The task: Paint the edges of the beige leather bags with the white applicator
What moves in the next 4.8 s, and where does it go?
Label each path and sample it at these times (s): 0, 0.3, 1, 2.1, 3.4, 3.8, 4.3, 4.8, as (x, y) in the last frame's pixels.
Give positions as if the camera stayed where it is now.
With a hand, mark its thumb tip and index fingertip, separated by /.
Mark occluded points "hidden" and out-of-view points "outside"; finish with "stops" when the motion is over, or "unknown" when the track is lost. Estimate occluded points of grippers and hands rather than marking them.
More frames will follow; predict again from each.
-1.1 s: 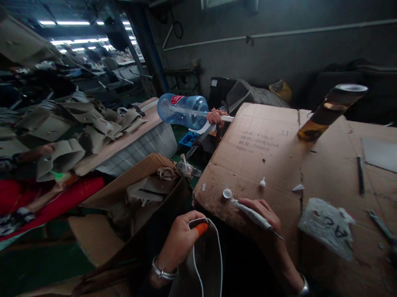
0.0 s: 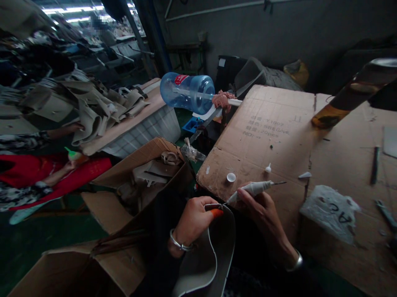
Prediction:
white applicator: (252, 190) (251, 188) (268, 184) (265, 192) (215, 185) (195, 198) (188, 209) (189, 208)
beige leather bag: (210, 254) (210, 255) (204, 250) (188, 258) (188, 264) (152, 272) (142, 266) (143, 267)
left hand: (222, 211)/(224, 211) (222, 211)/(225, 212) (217, 209)/(218, 211) (194, 211)/(196, 212) (198, 217)/(199, 219) (147, 222)/(147, 224) (126, 223)/(129, 222) unknown
right hand: (239, 191)/(239, 195) (238, 189)/(240, 198) (251, 183)/(249, 184) (249, 190)/(249, 183) (204, 188)/(207, 196) (183, 199)/(179, 189) (182, 210)/(175, 204) (184, 204)/(179, 202)

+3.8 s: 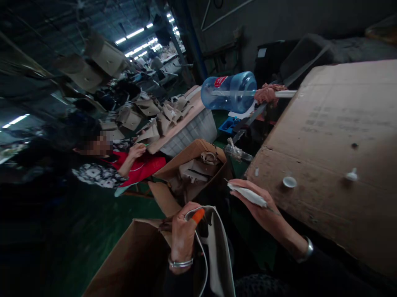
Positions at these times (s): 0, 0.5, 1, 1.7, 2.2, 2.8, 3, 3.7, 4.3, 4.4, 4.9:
white applicator: (249, 196) (236, 206) (237, 205) (237, 207) (238, 205) (211, 215) (209, 214) (215, 214) (228, 202) (229, 196) (219, 196)
beige leather bag: (212, 254) (201, 247) (201, 248) (201, 249) (185, 207) (182, 218) (182, 217) (189, 218) (198, 215) (197, 219) (214, 272)
left hand: (204, 210)/(203, 212) (186, 207)/(187, 207) unknown
right hand: (236, 195)/(231, 185) (230, 206)/(222, 199) (232, 201)/(226, 197) (233, 205)/(225, 199) (237, 206)/(229, 196) (202, 219)/(201, 206) (210, 215)/(200, 206) (221, 217)/(204, 206) (226, 203)/(216, 194) (226, 202)/(219, 191) (213, 204)/(207, 186)

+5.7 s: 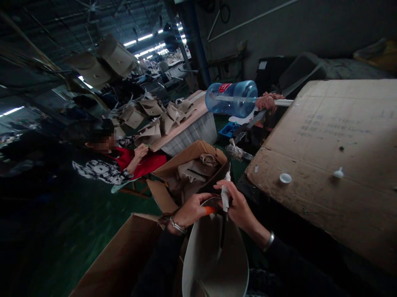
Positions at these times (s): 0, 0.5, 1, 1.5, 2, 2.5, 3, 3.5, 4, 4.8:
white applicator: (225, 194) (249, 196) (345, 199) (325, 200) (330, 196) (283, 189) (272, 189) (268, 187) (279, 179) (322, 198)
beige leather bag: (215, 252) (218, 247) (233, 230) (241, 230) (241, 234) (238, 240) (240, 244) (243, 247) (242, 245) (241, 236)
left hand: (218, 209)/(223, 199) (218, 201)/(219, 200) (232, 199)/(232, 202) (241, 201)/(241, 202) (244, 202)/(243, 203) (244, 206)/(246, 206) (244, 207)/(248, 207) (245, 208)/(248, 211) (243, 207)/(244, 209) (242, 195)/(241, 196)
right hand: (219, 201)/(217, 185) (237, 196)/(235, 180) (315, 189)/(316, 184) (302, 195)/(302, 185) (305, 192)/(305, 184) (271, 189)/(268, 191) (260, 191)/(259, 194) (257, 189)/(259, 199) (267, 181)/(265, 189) (300, 193)/(299, 184)

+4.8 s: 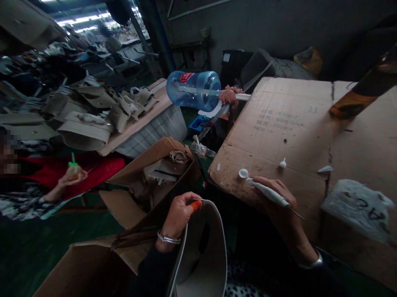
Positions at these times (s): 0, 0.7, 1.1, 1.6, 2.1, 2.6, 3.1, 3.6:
white applicator: (270, 194) (236, 194) (227, 190) (218, 184) (202, 184) (199, 209) (203, 206) (205, 207)
beige leather bag: (200, 252) (197, 255) (195, 259) (195, 258) (185, 257) (161, 258) (165, 253) (169, 250)
left hand: (202, 203)/(202, 203) (202, 205)/(202, 204) (200, 207)/(201, 206) (199, 208)/(200, 207) (180, 211)/(180, 211) (138, 217)/(136, 216) (142, 209)/(140, 209) (144, 210)/(143, 207)
right hand: (254, 191)/(253, 183) (222, 197)/(220, 198) (215, 194)/(215, 196) (208, 188)/(209, 194) (189, 189)/(189, 192) (195, 209)/(187, 203) (198, 209)/(190, 200) (201, 210)/(193, 202)

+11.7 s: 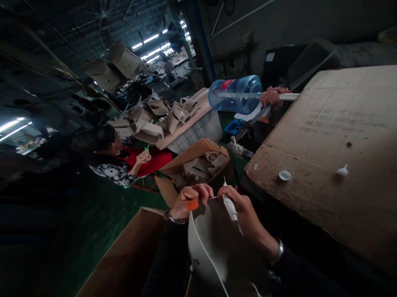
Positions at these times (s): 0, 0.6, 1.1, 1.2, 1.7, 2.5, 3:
white applicator: (230, 205) (229, 205) (232, 208) (234, 207) (211, 196) (239, 206) (237, 204)
beige leather bag: (222, 249) (218, 251) (216, 250) (214, 247) (182, 241) (215, 257) (207, 253)
left hand: (198, 206)/(191, 211) (222, 213)/(218, 202) (218, 210)/(222, 206) (217, 214)/(223, 207) (185, 193)/(193, 193) (221, 205)/(226, 207) (228, 213)/(225, 207)
right hand: (224, 206)/(220, 202) (228, 204)/(222, 199) (230, 207)/(224, 203) (232, 206)/(225, 202) (206, 205)/(196, 190) (230, 211)/(229, 200) (229, 206)/(228, 197)

